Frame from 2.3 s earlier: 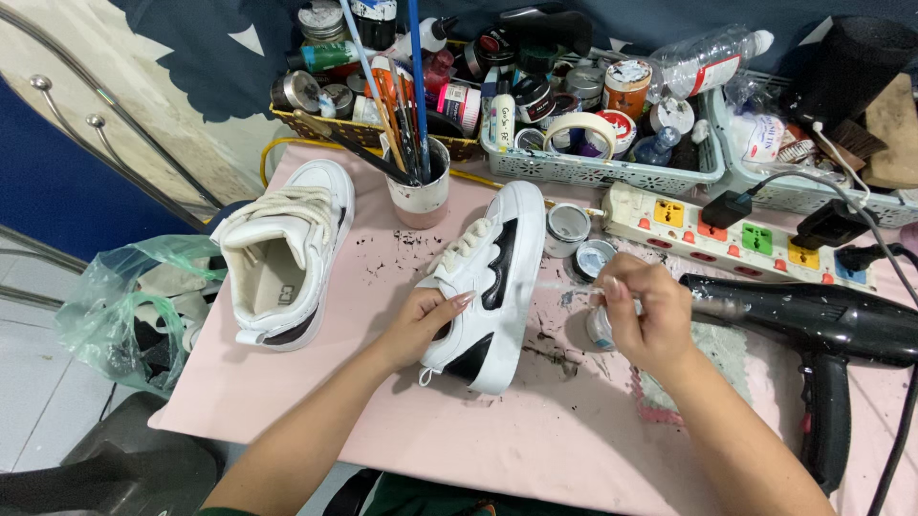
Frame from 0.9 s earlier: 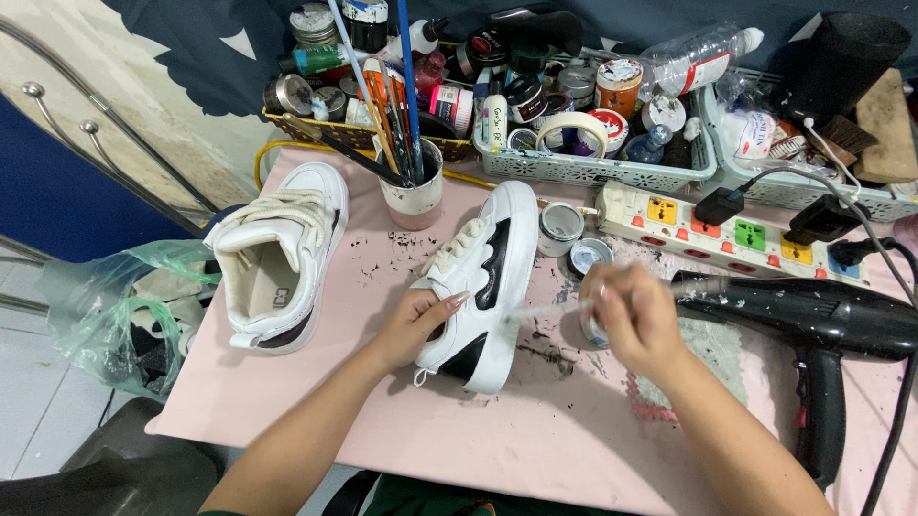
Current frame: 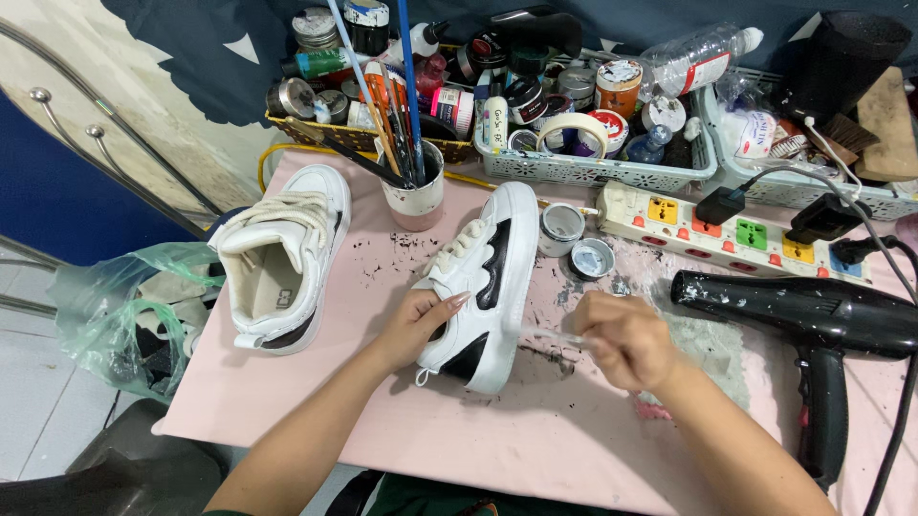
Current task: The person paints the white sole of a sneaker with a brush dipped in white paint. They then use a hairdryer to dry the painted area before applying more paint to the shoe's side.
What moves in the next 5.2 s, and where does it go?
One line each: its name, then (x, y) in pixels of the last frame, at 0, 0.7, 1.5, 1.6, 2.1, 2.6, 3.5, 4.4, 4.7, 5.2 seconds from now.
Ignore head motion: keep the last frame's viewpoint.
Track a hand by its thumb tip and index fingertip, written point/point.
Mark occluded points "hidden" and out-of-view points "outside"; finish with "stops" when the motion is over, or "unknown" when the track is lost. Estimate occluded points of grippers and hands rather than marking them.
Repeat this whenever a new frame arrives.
thin clear-handled paintbrush: (605, 345) (603, 301) (611, 308) (611, 338) (608, 326) (607, 344) (599, 343) (604, 353) (596, 383) (599, 373)
left hand: (454, 303)/(441, 328) (456, 302)/(448, 327) (456, 302)/(441, 327) (457, 302)/(440, 328) (457, 302)/(445, 328) (455, 301)/(445, 326) (456, 299)/(443, 326) (457, 298)/(445, 325) (459, 302)/(455, 326) (467, 308)/(465, 327)
right hand: (589, 340)/(599, 339) (587, 288)/(596, 305) (598, 300)/(610, 310) (586, 318)/(604, 327) (588, 309)/(599, 323) (574, 323)/(594, 339) (585, 330)/(593, 326) (588, 344)/(603, 361) (573, 375)/(576, 377) (586, 365)/(591, 369)

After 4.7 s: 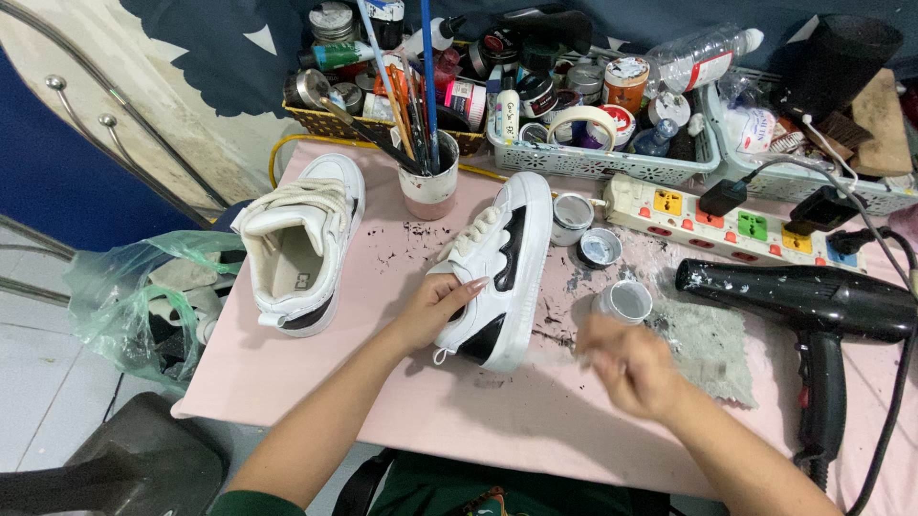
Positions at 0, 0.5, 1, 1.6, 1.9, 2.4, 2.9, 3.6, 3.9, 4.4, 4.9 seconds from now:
thin clear-handled paintbrush: (610, 360) (611, 353) (620, 355) (634, 323) (629, 370) (629, 354) (646, 331) (613, 435) (626, 361) (639, 369) (636, 334)
left hand: (472, 289)/(467, 313) (481, 295)/(478, 313) (485, 313)/(495, 300) (477, 304)/(492, 294) (474, 298)/(485, 301) (477, 298)/(485, 304) (481, 298)/(490, 302) (483, 305)/(493, 301) stops
right hand: (587, 353)/(590, 355) (599, 345)/(604, 349) (600, 346)/(604, 353) (634, 316)/(639, 316) (617, 366)/(617, 364) (610, 349)/(615, 354) (632, 319)/(638, 329) (591, 393)/(613, 418) (624, 333)/(638, 362) (628, 336)/(642, 366) (637, 310)/(643, 337)

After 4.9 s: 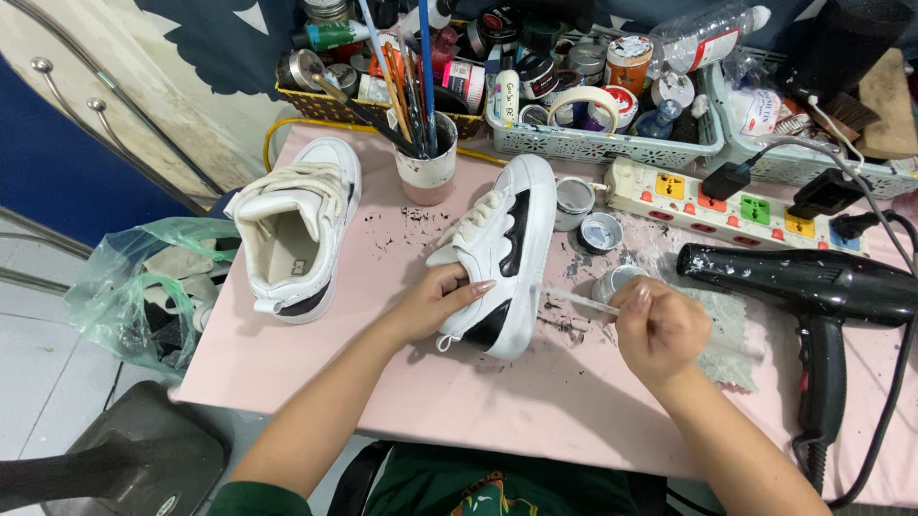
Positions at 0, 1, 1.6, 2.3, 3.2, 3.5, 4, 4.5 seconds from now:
thin clear-handled paintbrush: (638, 317) (648, 284) (828, 264) (477, 92) (460, 91) (460, 94) stops
left hand: (487, 290)/(495, 286) (486, 291)/(494, 287) (483, 290)/(494, 288) (490, 276)/(469, 302) (497, 273)/(468, 302) stops
right hand: (640, 293)/(646, 319) (639, 255)/(641, 293) (837, 234)/(829, 255) (458, 95)/(462, 86) (436, 98)/(455, 93) (437, 100)/(456, 95) (442, 93)/(458, 88) (445, 106)/(461, 97)

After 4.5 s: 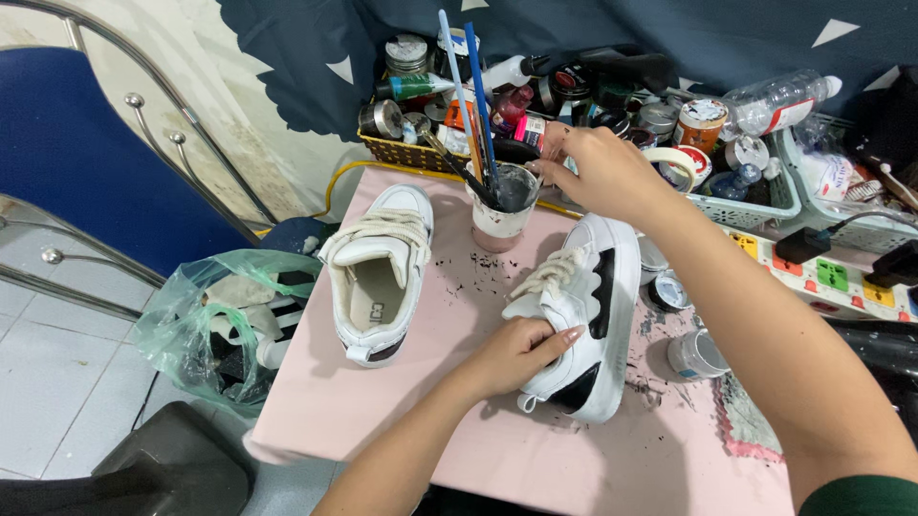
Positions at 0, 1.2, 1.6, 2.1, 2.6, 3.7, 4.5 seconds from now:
thin clear-handled paintbrush: (552, 165) (547, 165) (547, 154) (540, 159) (538, 157) (586, 159) (911, 368)
left hand: (574, 337)/(539, 362) (575, 336)/(540, 362) (576, 336)/(539, 364) (574, 335)/(538, 361) (574, 335)/(541, 361) (571, 337)/(541, 360) (555, 333)/(529, 355)
right hand: (534, 170)/(549, 162) (532, 165)/(548, 158) (532, 151)/(553, 149) (523, 151)/(550, 148) (518, 161)/(542, 156) (578, 141)/(604, 149) (896, 360)/(888, 373)

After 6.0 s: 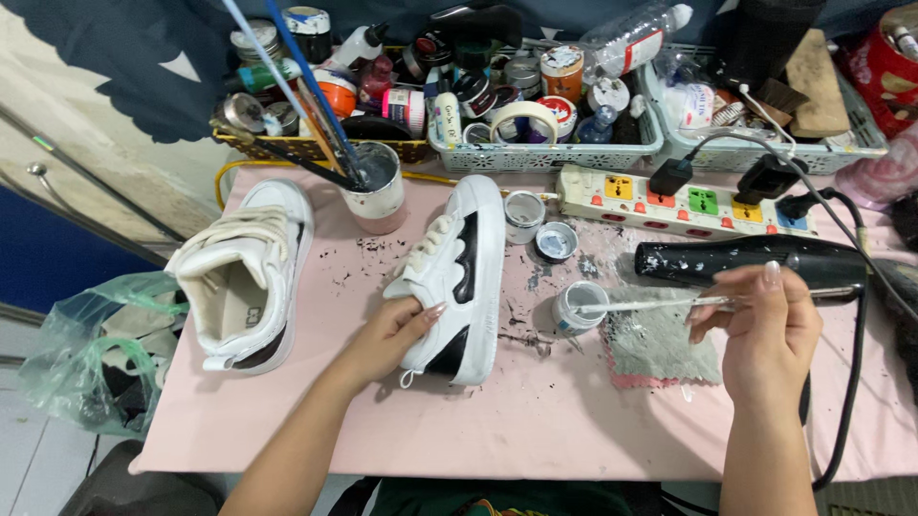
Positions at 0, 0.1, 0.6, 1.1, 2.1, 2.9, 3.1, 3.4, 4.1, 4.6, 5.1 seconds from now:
thin clear-handled paintbrush: (714, 300) (681, 299) (593, 313) (582, 381) (588, 410) (586, 375) (591, 321) (600, 394) (600, 387) (604, 395) (608, 383)
left hand: (436, 313)/(431, 329) (438, 320)/(447, 319) (446, 320)/(447, 327) (445, 322)/(450, 321) (445, 322)/(450, 321) (445, 319)/(451, 319) (446, 320)/(450, 323) stops
right hand: (771, 277)/(738, 284) (727, 284)/(705, 292) (596, 304)/(605, 309) (574, 375)/(587, 372) (553, 390)/(577, 400) (579, 370)/(588, 375) (582, 318)/(598, 325) (579, 381)/(594, 383) (585, 378)/(601, 380) (581, 382)/(602, 389) (594, 366)/(608, 380)

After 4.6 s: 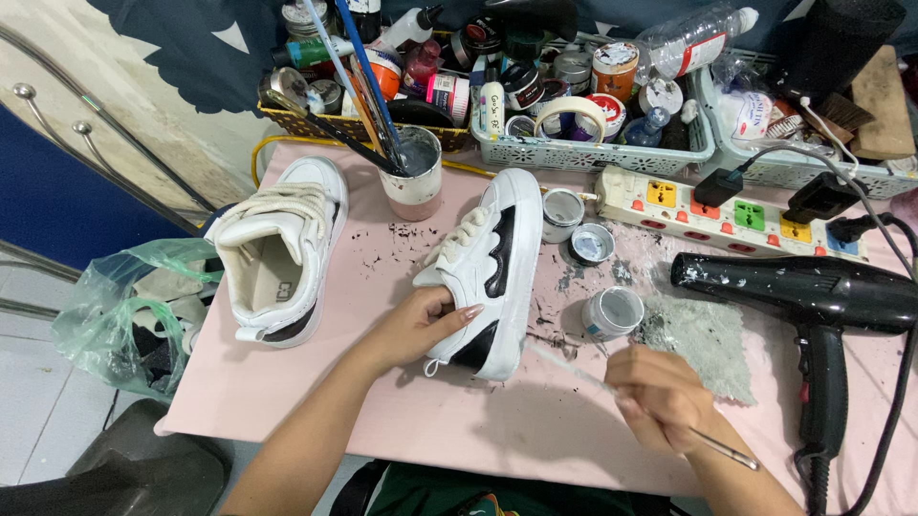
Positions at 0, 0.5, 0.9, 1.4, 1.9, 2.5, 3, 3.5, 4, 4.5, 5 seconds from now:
thin clear-handled paintbrush: (641, 404) (645, 393) (659, 379) (626, 435) (639, 450) (633, 451) (616, 463) (625, 440) (628, 462) (624, 434) (583, 428)
right hand: (617, 388)/(640, 398) (631, 374)/(645, 390) (660, 358)/(668, 371) (631, 407)/(653, 429) (626, 422)/(646, 434) (627, 417)/(644, 434) (607, 431)/(615, 442) (625, 414)/(637, 435) (620, 430)/(634, 442) (611, 411)/(629, 438) (558, 401)/(590, 422)

